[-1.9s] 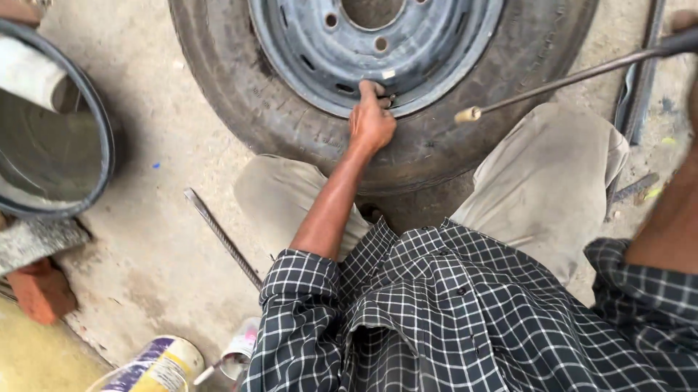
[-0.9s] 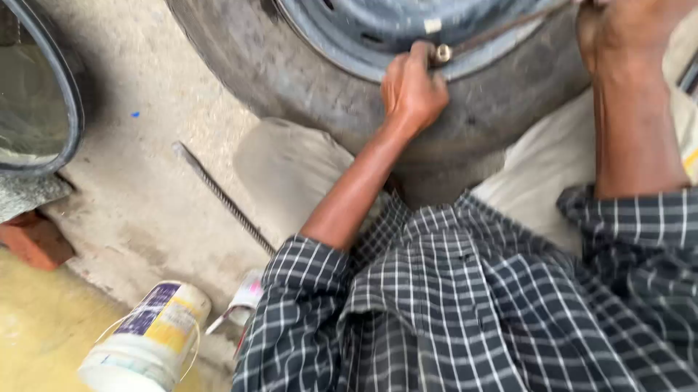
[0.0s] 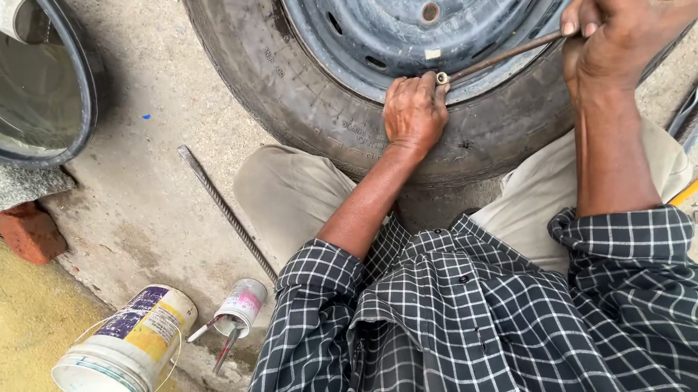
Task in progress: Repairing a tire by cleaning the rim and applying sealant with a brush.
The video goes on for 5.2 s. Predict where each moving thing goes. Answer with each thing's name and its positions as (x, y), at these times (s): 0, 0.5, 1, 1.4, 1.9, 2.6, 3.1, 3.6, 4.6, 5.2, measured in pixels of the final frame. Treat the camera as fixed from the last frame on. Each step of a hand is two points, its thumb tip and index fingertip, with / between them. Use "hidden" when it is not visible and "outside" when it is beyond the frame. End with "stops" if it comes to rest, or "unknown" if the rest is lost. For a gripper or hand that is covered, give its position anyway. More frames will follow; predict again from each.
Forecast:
metal tire inflator wand with brass tip, black grip and yellow hose: (545, 39) (548, 40) (547, 42) (544, 27) (539, 43) (539, 36) (536, 42) (536, 33) (526, 36) (531, 37)
right hand: outside outside/(613, 6) outside/(611, 3) outside/(623, 11) outside outside outside outside outside outside

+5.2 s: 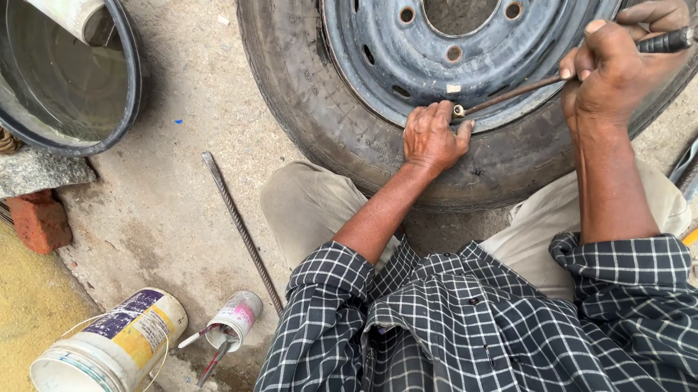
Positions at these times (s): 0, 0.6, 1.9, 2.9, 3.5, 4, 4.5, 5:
right hand: (598, 29)/(624, 32) (597, 27)/(616, 28) (593, 35)/(621, 33) (590, 32)/(614, 34) (594, 31)/(616, 42) (593, 32)/(617, 40) (586, 21)/(591, 45) (581, 19)/(595, 36)

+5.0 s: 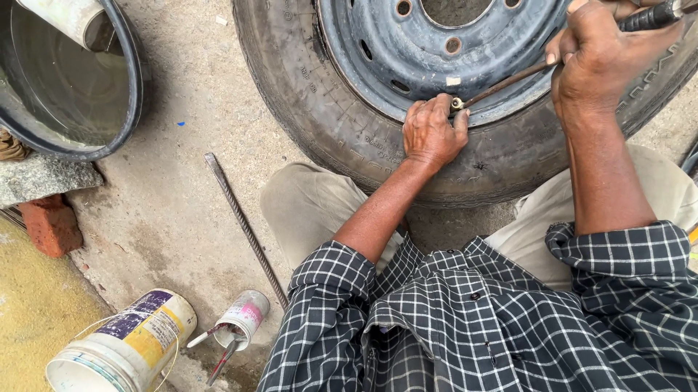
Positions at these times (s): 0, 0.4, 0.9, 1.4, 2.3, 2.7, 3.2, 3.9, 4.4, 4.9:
right hand: (582, 2)/(597, 19) outside/(593, 16) (587, 8)/(610, 16) (588, 3)/(603, 15) (590, 5)/(599, 22) (569, 9)/(605, 3) (576, 12)/(609, 9) (577, 13)/(608, 7) (579, 13)/(608, 9) (574, 9)/(605, 5)

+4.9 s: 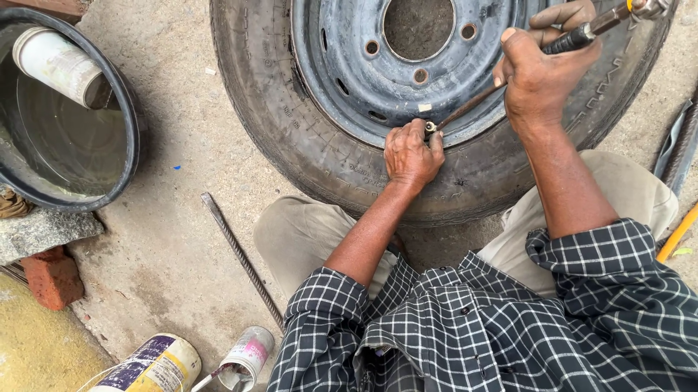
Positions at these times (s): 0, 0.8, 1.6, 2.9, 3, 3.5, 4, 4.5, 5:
right hand: (515, 32)/(541, 26) (521, 34)/(548, 30) (517, 33)/(540, 37) (516, 30)/(533, 35) (516, 30)/(533, 39) (514, 27)/(528, 31) (515, 26)/(528, 28) (514, 26)/(528, 29) (514, 25)/(518, 48)

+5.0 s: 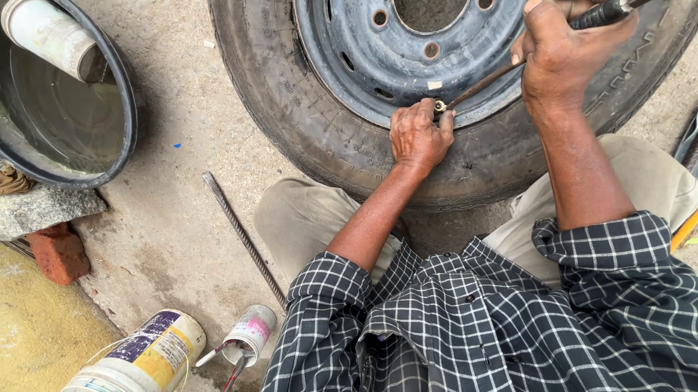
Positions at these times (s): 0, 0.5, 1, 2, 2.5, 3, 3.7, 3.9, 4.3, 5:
right hand: outside/(542, 22) (541, 4)/outside (540, 6)/(552, 14) (541, 4)/(563, 5) outside/(545, 16) outside/(548, 7) outside/(549, 9) outside/(546, 11) outside/(546, 20) outside/(547, 19)

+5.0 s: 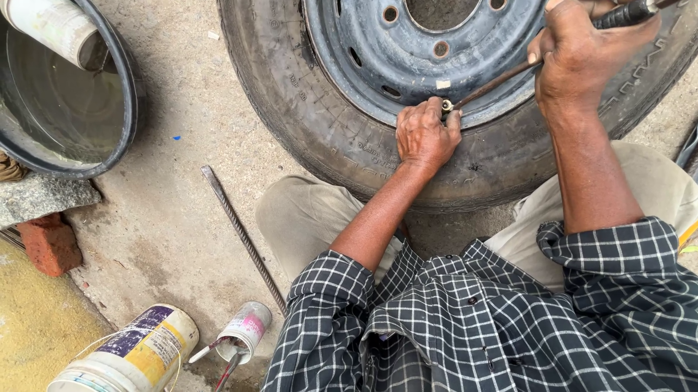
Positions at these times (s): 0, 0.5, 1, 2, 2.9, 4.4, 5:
metal tire inflator wand with brass tip, black grip and yellow hose: (525, 65) (522, 66) (524, 64) (503, 69) (508, 63) (508, 68) (503, 61)
right hand: outside/(563, 21) outside/(555, 25) outside/(557, 18) (536, 10)/(566, 1) (547, 11)/outside (545, 16)/outside outside/(543, 6)

